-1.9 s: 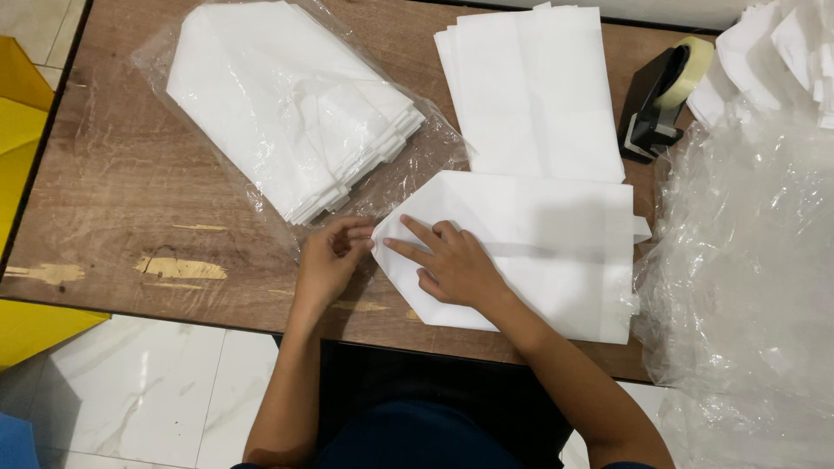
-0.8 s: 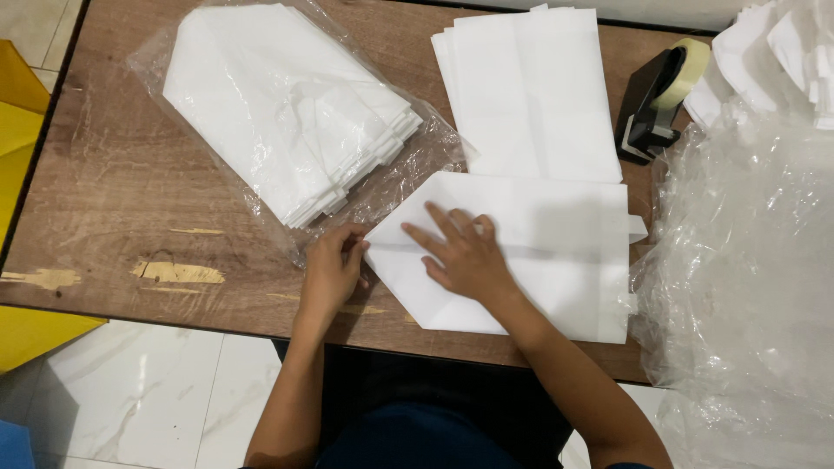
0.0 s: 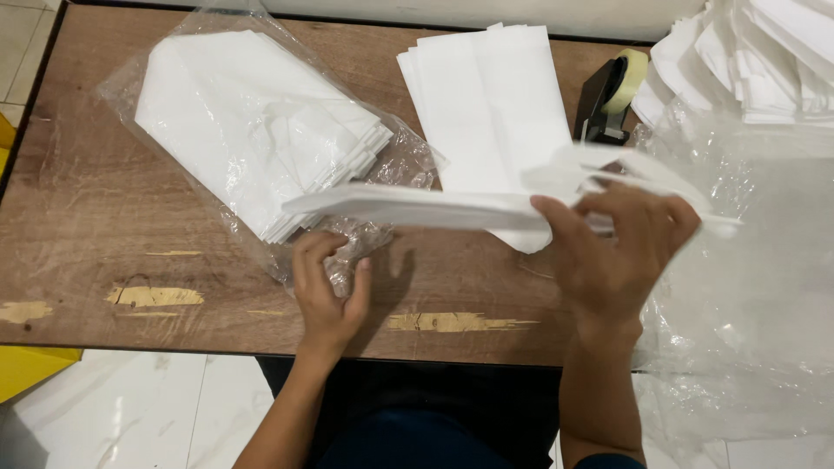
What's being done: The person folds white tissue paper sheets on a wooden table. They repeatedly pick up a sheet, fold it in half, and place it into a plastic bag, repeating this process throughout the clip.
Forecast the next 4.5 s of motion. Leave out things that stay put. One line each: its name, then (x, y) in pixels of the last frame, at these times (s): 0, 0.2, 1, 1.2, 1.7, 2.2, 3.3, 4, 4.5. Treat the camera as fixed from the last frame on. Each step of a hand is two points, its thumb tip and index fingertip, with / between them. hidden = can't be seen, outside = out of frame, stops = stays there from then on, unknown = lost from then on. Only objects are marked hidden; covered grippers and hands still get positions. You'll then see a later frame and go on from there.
bunch of white sheets with handles: (502, 208) (488, 199) (428, 243) (424, 245) (424, 239) (426, 243) (442, 240) (440, 245) (439, 258)
left hand: (360, 257)/(343, 242) (305, 281)/(286, 242) (395, 315)/(414, 274) (365, 318)/(396, 274) (352, 269)/(352, 259) (364, 247)/(344, 220) (419, 275)/(439, 248) (437, 256)/(445, 210) (427, 258)/(434, 247)
right hand: (534, 194)/(556, 204) (513, 266)/(504, 274) (505, 318)/(488, 264) (527, 324)/(494, 275) (529, 283)/(535, 270) (539, 250)/(546, 249) (491, 238)/(506, 208) (497, 253)/(512, 233) (463, 263)/(468, 247)

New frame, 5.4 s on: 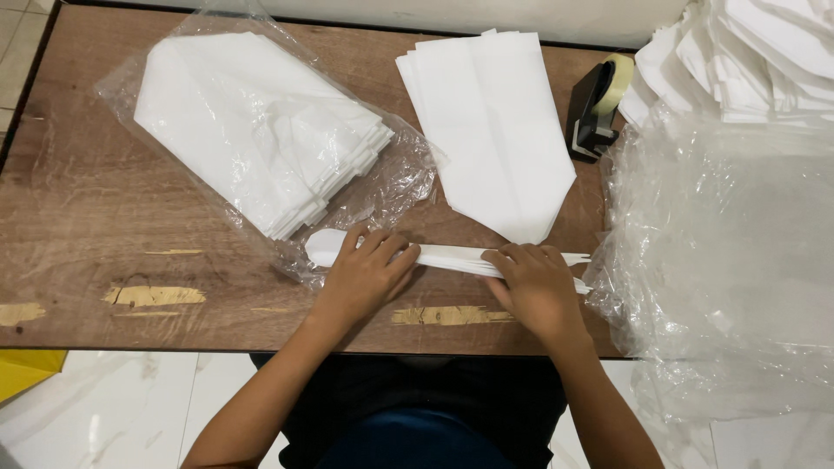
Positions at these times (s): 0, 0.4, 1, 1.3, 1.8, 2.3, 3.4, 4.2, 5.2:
bunch of white sheets with handles: (450, 258) (452, 265) (494, 229) (483, 216) (496, 276) (457, 270) (340, 196) (354, 221) (356, 206)
left hand: (415, 259)/(418, 250) (428, 268)/(436, 261) (350, 230)/(348, 201) (346, 235)/(349, 224) (359, 212)/(348, 216) (319, 179)/(325, 167) (341, 218)/(353, 192) (329, 241)/(345, 206) (325, 237)/(336, 220)
right hand: (491, 280)/(489, 257) (485, 274)/(468, 260) (544, 265)/(520, 227) (540, 262)/(524, 228) (535, 291)/(474, 256) (479, 288)/(464, 231) (383, 250)/(369, 226) (402, 194)/(403, 164) (462, 194)/(445, 195)

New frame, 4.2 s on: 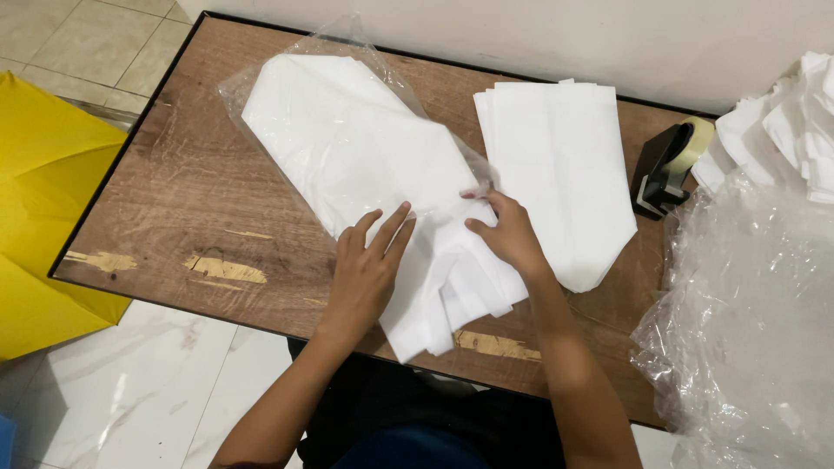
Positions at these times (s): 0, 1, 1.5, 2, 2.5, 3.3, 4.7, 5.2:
bunch of white sheets with handles: (424, 234) (426, 221) (412, 231) (386, 194) (369, 163) (346, 143) (372, 144) (372, 144)
bunch of white sheets with handles: (558, 180) (558, 180) (558, 180) (558, 180) (558, 180) (558, 180) (576, 177) (610, 180)
left hand: (390, 250)/(412, 220) (388, 246)/(401, 232) (382, 243)/(394, 224) (387, 250)/(404, 236) (391, 256)/(407, 241) (393, 260)/(408, 247) (543, 284)/(565, 260) (566, 239)/(598, 220)
right hand: (464, 219)/(469, 191) (520, 229)/(502, 227) (463, 279)/(472, 273) (455, 250)/(461, 235) (409, 246)/(435, 209) (375, 195)/(381, 200) (571, 288)/(563, 278) (610, 274)/(655, 258)

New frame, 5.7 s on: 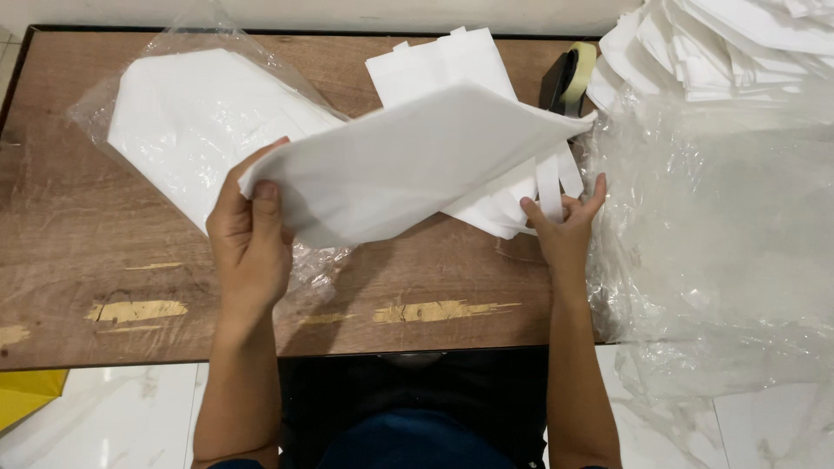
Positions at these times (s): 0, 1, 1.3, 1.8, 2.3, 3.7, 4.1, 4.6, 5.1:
bunch of white sheets with handles: (417, 167) (400, 228) (396, 235) (406, 238) (419, 242) (431, 237) (421, 244) (425, 240) (418, 247)
left hand: (254, 183)/(270, 144) (270, 236)/(266, 210) (300, 245)/(275, 211) (307, 251)/(270, 204) (313, 257)/(290, 204) (405, 313)/(410, 278) (314, 265)/(297, 233) (321, 263)/(309, 230) (300, 270)/(300, 231)
right hand: (526, 200)/(605, 179) (535, 204)/(563, 160) (485, 241)/(506, 187) (486, 243)/(511, 187) (486, 261)/(487, 209) (413, 316)/(408, 255) (396, 317)/(394, 272) (393, 315)/(394, 279) (420, 266)/(425, 268)

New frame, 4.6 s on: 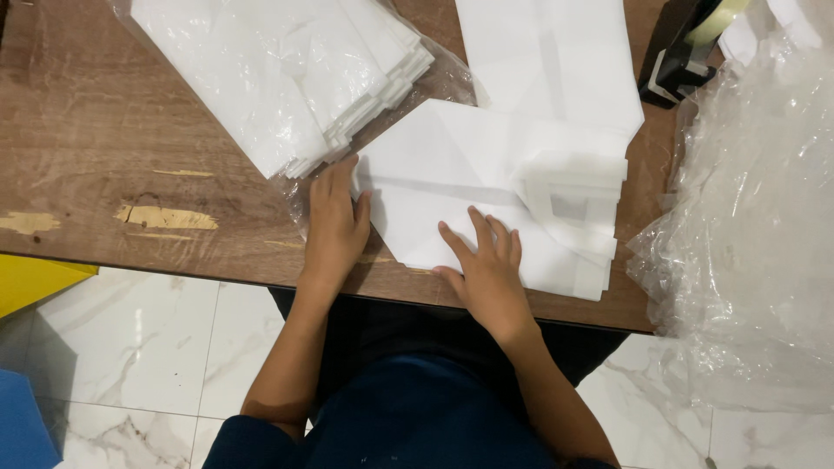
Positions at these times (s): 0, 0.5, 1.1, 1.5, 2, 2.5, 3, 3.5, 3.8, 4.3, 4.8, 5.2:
bunch of white sheets with handles: (495, 195) (491, 204) (504, 202) (506, 203) (531, 213) (529, 224) (480, 223) (466, 201) (494, 166) (496, 190) stops
left hand: (366, 199)/(358, 159) (345, 204)/(350, 159) (363, 202)/(368, 168) (371, 192)/(345, 157) (400, 217)/(419, 199) (404, 217)/(406, 209) (311, 175)/(317, 174) (277, 165)/(285, 171) (286, 161)/(291, 164) (354, 184)/(339, 158) (348, 186)/(338, 146) (362, 207)/(366, 173)
right hand: (436, 267)/(442, 227) (479, 221)/(481, 222) (446, 247)/(428, 223) (423, 284)/(418, 250) (424, 255)/(422, 185) (419, 268)/(421, 212) (603, 248)/(584, 220) (594, 245)/(585, 225) (625, 213)/(632, 199) (595, 208)/(630, 176) (618, 228)/(661, 183) (589, 251)/(641, 189)

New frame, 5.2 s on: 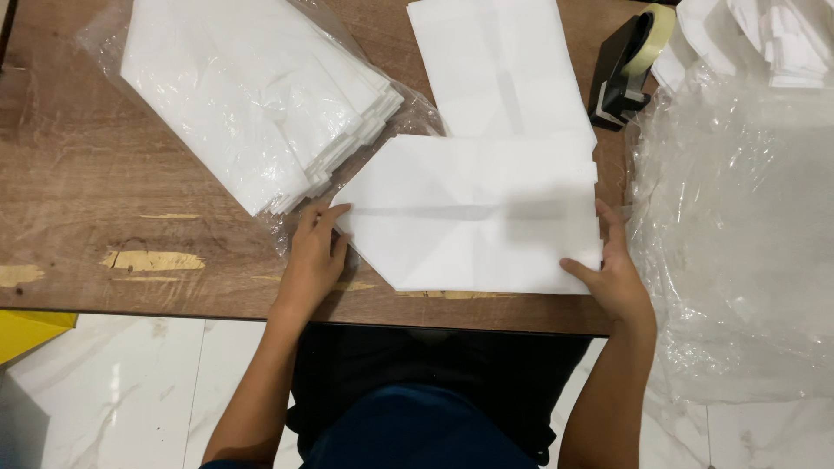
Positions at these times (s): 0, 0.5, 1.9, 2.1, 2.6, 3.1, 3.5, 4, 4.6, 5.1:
bunch of white sheets with handles: (472, 214) (470, 188) (475, 202) (491, 209) (478, 171) (460, 196) (464, 207) (456, 219) (467, 251) (465, 252)
left hand: (344, 238)/(347, 205) (345, 213)/(344, 183) (333, 204)/(342, 193) (322, 193)/(332, 188) (326, 157)/(319, 139) (354, 175)/(340, 157) (371, 210)/(361, 193) (433, 228)/(426, 203) (433, 261)/(454, 243) (446, 298)/(459, 252)
right hand: (560, 264)/(600, 204) (553, 222)/(596, 182) (612, 208)/(607, 187) (625, 193)/(630, 187) (621, 162)/(646, 141) (493, 212)/(524, 160) (492, 210)/(492, 125) (502, 203)/(494, 142) (561, 148)/(593, 145) (543, 168)/(569, 160)

